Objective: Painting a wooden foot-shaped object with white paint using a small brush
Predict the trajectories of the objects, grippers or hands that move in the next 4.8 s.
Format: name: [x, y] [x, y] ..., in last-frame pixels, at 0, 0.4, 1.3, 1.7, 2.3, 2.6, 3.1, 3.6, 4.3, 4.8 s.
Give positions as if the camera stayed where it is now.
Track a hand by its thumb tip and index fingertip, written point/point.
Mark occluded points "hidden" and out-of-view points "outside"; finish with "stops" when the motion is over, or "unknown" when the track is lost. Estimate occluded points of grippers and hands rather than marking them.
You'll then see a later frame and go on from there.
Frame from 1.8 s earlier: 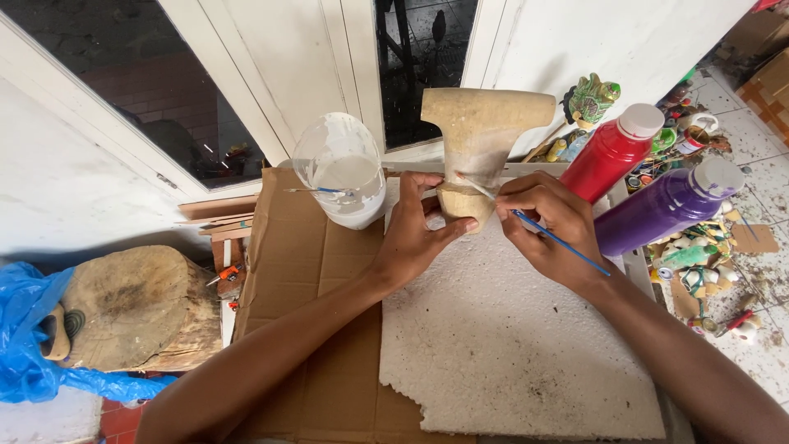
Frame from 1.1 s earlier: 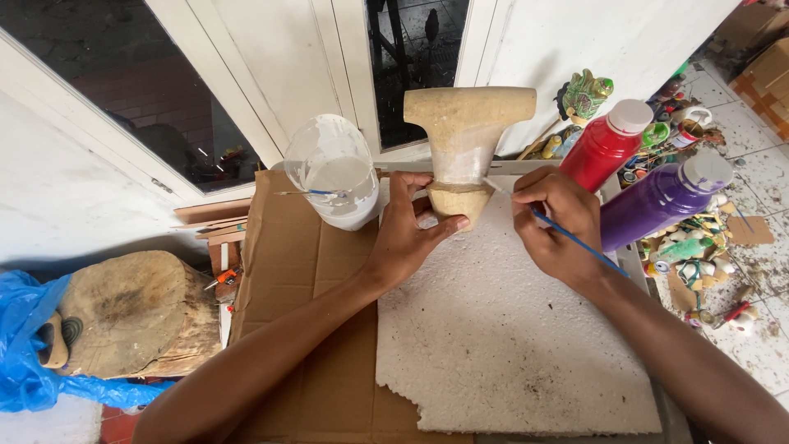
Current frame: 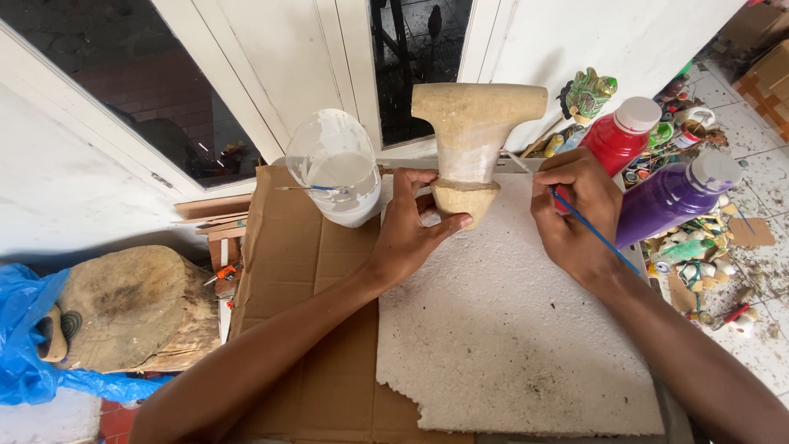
small blue-handled paintbrush: [570, 210] [527, 225] [567, 202] [546, 216] [538, 229] [530, 226] [568, 216] [574, 218] [540, 217] [528, 223]
right hand: [547, 180]/[540, 179] [500, 204]/[491, 213] [547, 175]/[541, 178] [515, 193]/[509, 194] [509, 203]/[502, 205] [501, 202]/[491, 206] [540, 189]/[531, 191] [548, 187]/[536, 186] [510, 189]/[504, 188] [493, 202]/[488, 204]

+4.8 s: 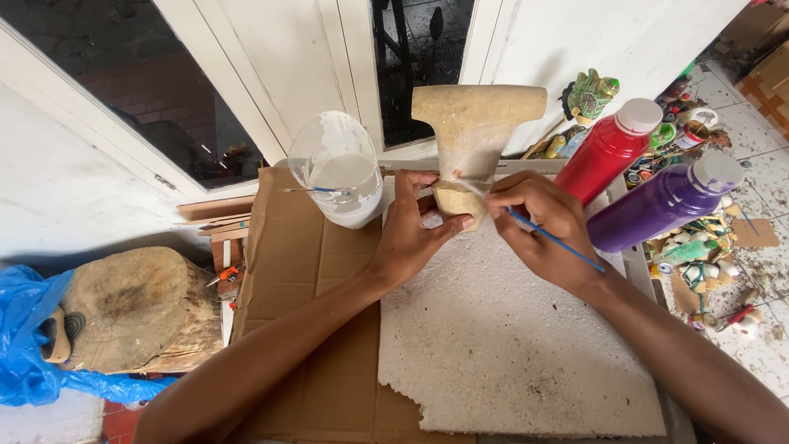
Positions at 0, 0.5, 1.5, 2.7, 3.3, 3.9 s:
small blue-handled paintbrush: [529, 223] [565, 207] [588, 211] [574, 198] [551, 206] [554, 204]
right hand: [494, 202]/[489, 205] [532, 177]/[532, 178] [541, 185]/[541, 187] [546, 168]/[545, 168] [520, 182]/[521, 181] [522, 183]/[520, 179]

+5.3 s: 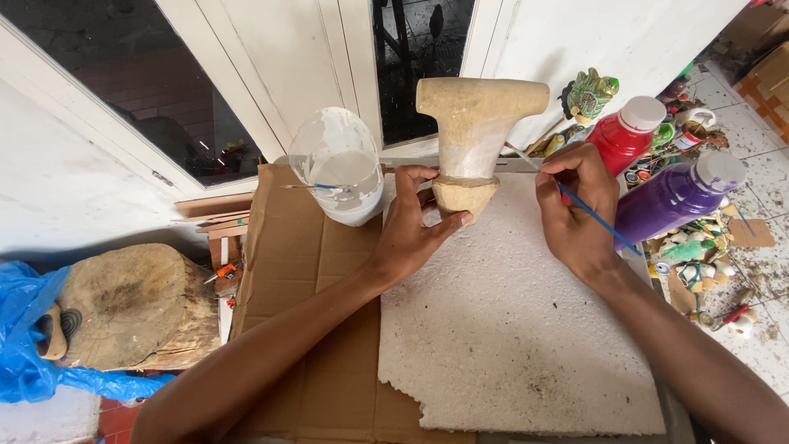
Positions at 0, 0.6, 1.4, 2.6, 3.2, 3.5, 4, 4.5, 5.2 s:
wooden foot-shaped carving: [473, 141] [470, 138] [482, 119] [466, 142] stops
small blue-handled paintbrush: [573, 199] [551, 218] [345, 124] [530, 101] [543, 190] [533, 196] [545, 188] [559, 186] [514, 211]
left hand: [467, 216]/[433, 178] [466, 215]/[431, 176] [464, 212]/[430, 158] [465, 212]/[434, 177] stops
right hand: [546, 171]/[544, 171] [519, 195]/[525, 196] [347, 139]/[344, 136] [478, 90]/[492, 87] [514, 176]/[514, 174] [502, 178]/[499, 176] [521, 166]/[516, 170] [538, 162]/[531, 164] [487, 192]/[481, 199]

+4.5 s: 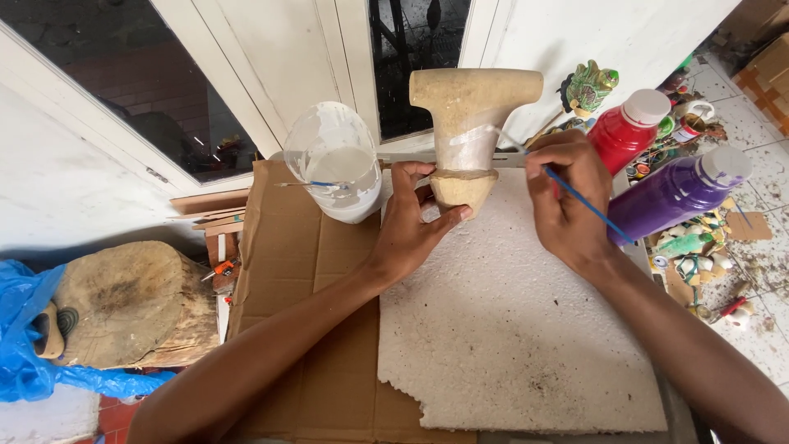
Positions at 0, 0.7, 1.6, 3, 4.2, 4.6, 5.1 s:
small blue-handled paintbrush: [561, 183] [515, 208] [524, 210] [545, 188] [545, 197] [546, 192] [572, 178]
right hand: [540, 157]/[532, 160] [488, 189]/[481, 196] [494, 186]/[486, 194] [521, 167]/[515, 169] [515, 180]/[513, 180] [522, 182]/[519, 173] [557, 156]/[548, 157]

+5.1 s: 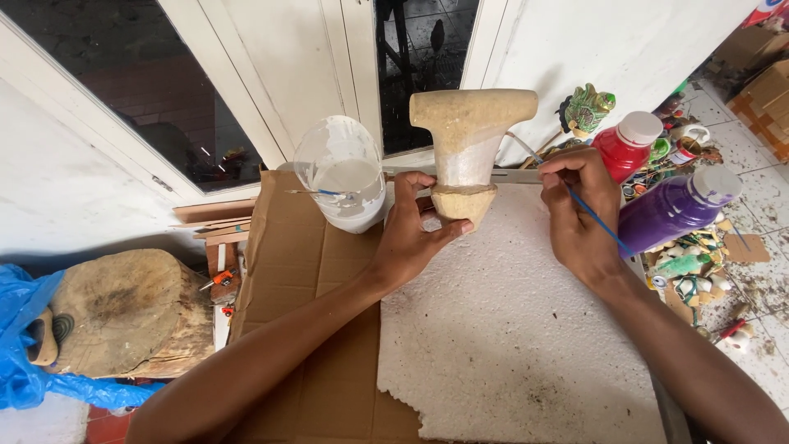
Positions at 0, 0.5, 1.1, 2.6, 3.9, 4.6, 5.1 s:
small blue-handled paintbrush: [571, 194] [570, 208] [562, 207] [527, 231] [548, 234] [549, 229] [536, 226]
right hand: [556, 173]/[547, 173] [544, 181]/[537, 183] [540, 184]/[529, 189] [506, 213]/[493, 217] [526, 211]/[511, 219] [529, 204]/[512, 210] [517, 201]/[502, 203]

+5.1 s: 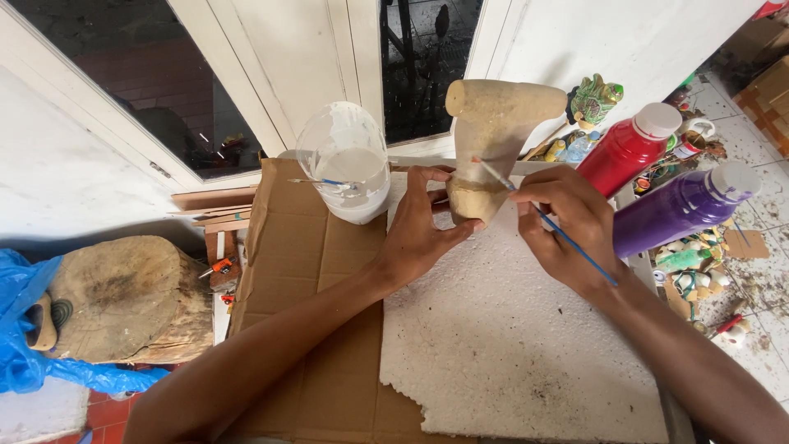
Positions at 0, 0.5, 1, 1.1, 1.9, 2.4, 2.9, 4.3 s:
wooden foot-shaped carving: [489, 142] [483, 141] [480, 139] [479, 140] [503, 121] [502, 120] [483, 145] [486, 144]
small blue-handled paintbrush: [545, 220] [570, 208] [569, 210] [571, 205] [377, 148] [354, 124] [602, 116] [557, 203]
left hand: [475, 225]/[443, 179] [469, 223]/[436, 178] [472, 224]/[438, 177] [472, 225]/[440, 178] [475, 222]/[463, 209] [475, 225]/[453, 175] [477, 227]/[446, 184] [475, 225]/[444, 179]
right hand: [525, 194]/[510, 195] [556, 178]/[537, 180] [549, 181]/[535, 183] [558, 178]/[543, 180] [367, 145]/[363, 153] [352, 128]/[348, 136] [544, 83]/[566, 91] [524, 179]/[524, 179]

